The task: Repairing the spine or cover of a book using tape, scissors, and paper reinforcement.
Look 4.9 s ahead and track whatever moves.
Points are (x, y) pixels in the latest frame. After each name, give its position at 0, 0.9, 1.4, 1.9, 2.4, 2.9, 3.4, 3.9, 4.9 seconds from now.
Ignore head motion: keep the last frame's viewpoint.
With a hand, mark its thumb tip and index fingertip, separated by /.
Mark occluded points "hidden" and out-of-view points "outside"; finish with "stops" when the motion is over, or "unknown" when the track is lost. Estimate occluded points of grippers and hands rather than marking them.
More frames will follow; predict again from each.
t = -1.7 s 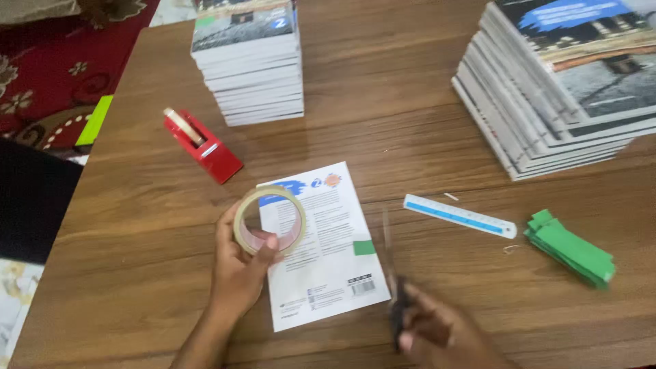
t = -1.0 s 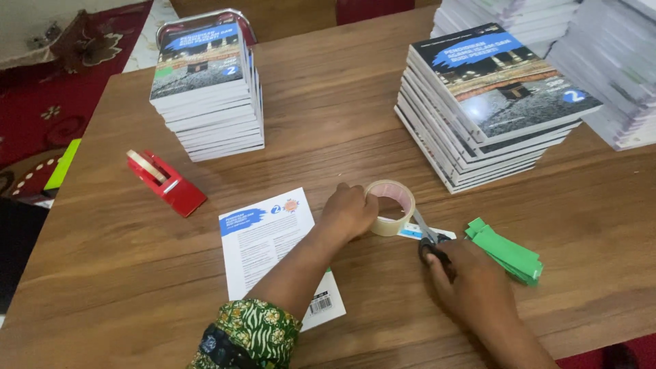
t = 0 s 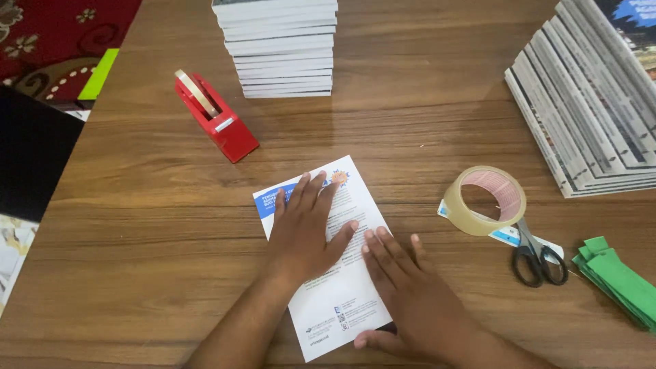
textbook with green spine label: (328, 256) (333, 255) (334, 250) (339, 251) (339, 208) (342, 225) (344, 222) (344, 221) (366, 203)
left hand: (351, 225)/(331, 183) (348, 221)/(325, 184) (347, 213)/(321, 179) (342, 215)/(318, 180) (341, 233)/(324, 205) (342, 224)/(319, 180) (355, 236)/(331, 190) (363, 264)/(332, 191) (328, 231)/(312, 189)
right hand: (351, 346)/(367, 249) (368, 324)/(389, 248) (375, 319)/(372, 279) (403, 279)/(426, 242) (427, 217)/(412, 189) (422, 284)/(396, 246) (399, 286)/(403, 288) (397, 281)/(405, 268) (382, 275)/(382, 238)

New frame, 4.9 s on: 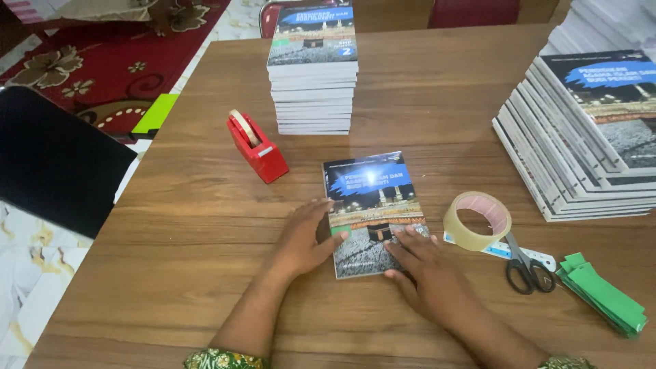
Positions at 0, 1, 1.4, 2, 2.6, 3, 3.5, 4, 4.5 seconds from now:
textbook with green spine label: (376, 213) (397, 96) (392, 93) (389, 103) stops
textbook with Kaaba cover: (615, 108) (615, 108) (615, 108) (615, 108) (551, 200) (389, 276) (365, 291) (375, 284) (397, 284)
left hand: (344, 236)/(331, 202) (393, 162)/(372, 139) (381, 156)/(377, 132) (379, 160)/(368, 141) (552, 252)/(558, 242) (431, 268)/(439, 243) (265, 254)/(271, 228) (349, 316)/(333, 259) (353, 303)/(342, 257)
right hand: (389, 275)/(389, 244) (393, 135)/(388, 123) (385, 134)/(382, 119) (552, 171)/(579, 136) (608, 293)/(607, 259) outside/(476, 351) (453, 368)/(436, 333) (453, 350)/(448, 321) (479, 348)/(479, 320)

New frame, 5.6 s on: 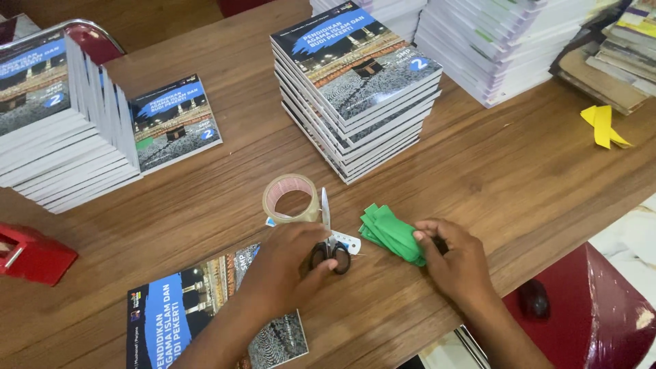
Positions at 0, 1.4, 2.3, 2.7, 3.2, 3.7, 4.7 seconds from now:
textbook with Kaaba cover: (213, 323) (213, 323) (175, 277) (185, 274) stops
white and blue ruler: (316, 233) (316, 233) (316, 233) (307, 226) (297, 218) (300, 233) (285, 215)
green paper strip: hidden (430, 232) (244, 300) (213, 310) (238, 310) (241, 308) (228, 307)
bundle of green paper strips: (395, 235) (398, 235) (405, 222) stops
left hand: (332, 266)/(328, 234) (391, 249)/(384, 204) (201, 269)/(182, 237) (207, 300)/(195, 292) (241, 309)/(233, 295) (241, 310)/(232, 289) (215, 297)/(211, 296)
right hand: (418, 237)/(417, 226) (429, 236)/(430, 221) (252, 280)/(233, 260) (265, 246)/(254, 227) (296, 200)/(293, 195) (292, 242)/(290, 229) (290, 219)/(285, 207)

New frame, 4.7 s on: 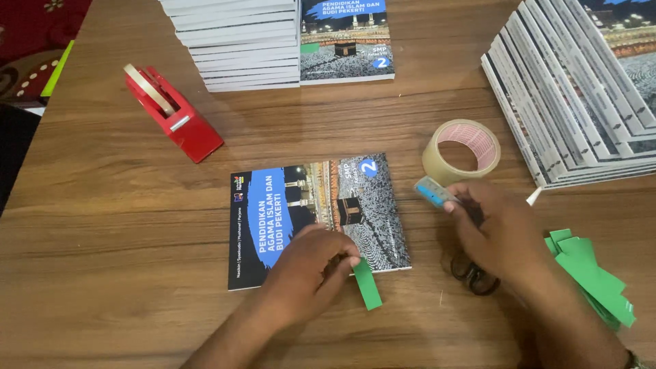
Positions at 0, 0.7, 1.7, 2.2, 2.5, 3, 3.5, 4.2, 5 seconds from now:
white and blue ruler: (446, 200) (454, 216) (421, 242) (413, 229) (435, 228) (429, 241) (419, 258) (410, 263) (411, 264)
green paper strip: (366, 281) (343, 284) (357, 299) (361, 289) (347, 279) (342, 269) (349, 266) (348, 275) (346, 275)
left hand: (353, 262)/(351, 260) (337, 268)/(343, 245) (328, 290)/(338, 270) (335, 276)/(343, 275) (344, 254)/(361, 235) (332, 275)/(353, 253) (352, 283)/(347, 250) (352, 296)/(345, 252) (353, 295)/(343, 254)
right hand: (454, 208)/(451, 191) (458, 207)/(462, 199) (405, 262)/(400, 221) (414, 257)/(407, 217) (438, 252)/(430, 219) (439, 261)/(420, 224) (436, 279)/(430, 248) (421, 283)/(410, 255) (420, 285)/(409, 256)

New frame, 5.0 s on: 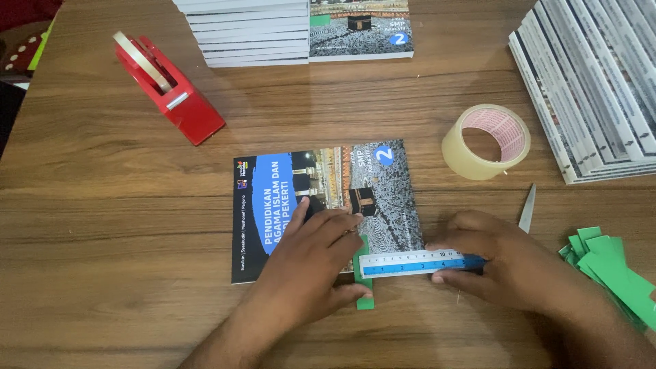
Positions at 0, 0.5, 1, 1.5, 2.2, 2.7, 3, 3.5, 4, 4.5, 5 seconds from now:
white and blue ruler: (430, 262) (431, 263) (431, 263) (430, 263) (430, 264) (431, 264) (445, 241) (442, 216) (441, 215) hidden hidden
left hand: (369, 294)/(360, 250) (368, 298)/(361, 248) (367, 300)/(360, 250) (368, 301)/(359, 252) (367, 306)/(360, 253) (370, 306)/(362, 252) (366, 304)/(364, 245) (368, 307)/(362, 252) (371, 310)/(373, 253) (383, 271)/(391, 249) (376, 256)/(383, 236)
right hand: (441, 285)/(429, 253) (441, 284)/(429, 251) (442, 284)/(428, 252) (441, 285)/(429, 254) (441, 284)/(429, 253) (442, 285)/(429, 253) (455, 263)/(448, 231) (442, 242)/(455, 208) (455, 223)/(462, 199) (226, 106)/(224, 99) (195, 100)/(205, 101)

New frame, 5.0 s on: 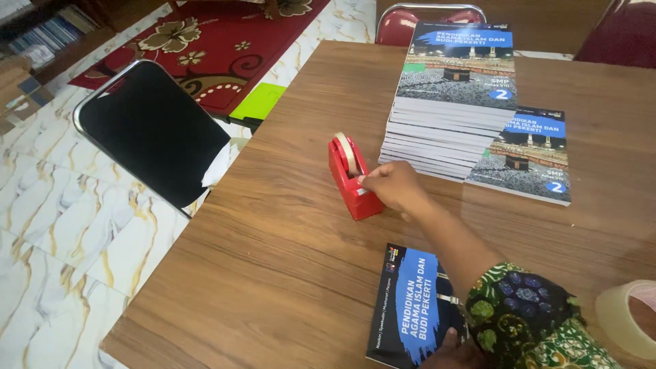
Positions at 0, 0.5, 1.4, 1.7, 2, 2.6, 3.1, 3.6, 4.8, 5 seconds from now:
left hand: (468, 368)/(479, 350) outside/(499, 342) outside outside/(482, 357) outside/(488, 352) outside/(488, 361) outside/(484, 363) outside/(482, 358) outside/(483, 359) outside/(482, 366)
right hand: (363, 182)/(366, 184) (370, 186)/(367, 186) (420, 237)/(418, 232) (509, 333)/(504, 327) (518, 367)/(498, 353) outside/(489, 326) outside/(484, 324) outside/(479, 323) outside/(491, 326) outside/(490, 329)

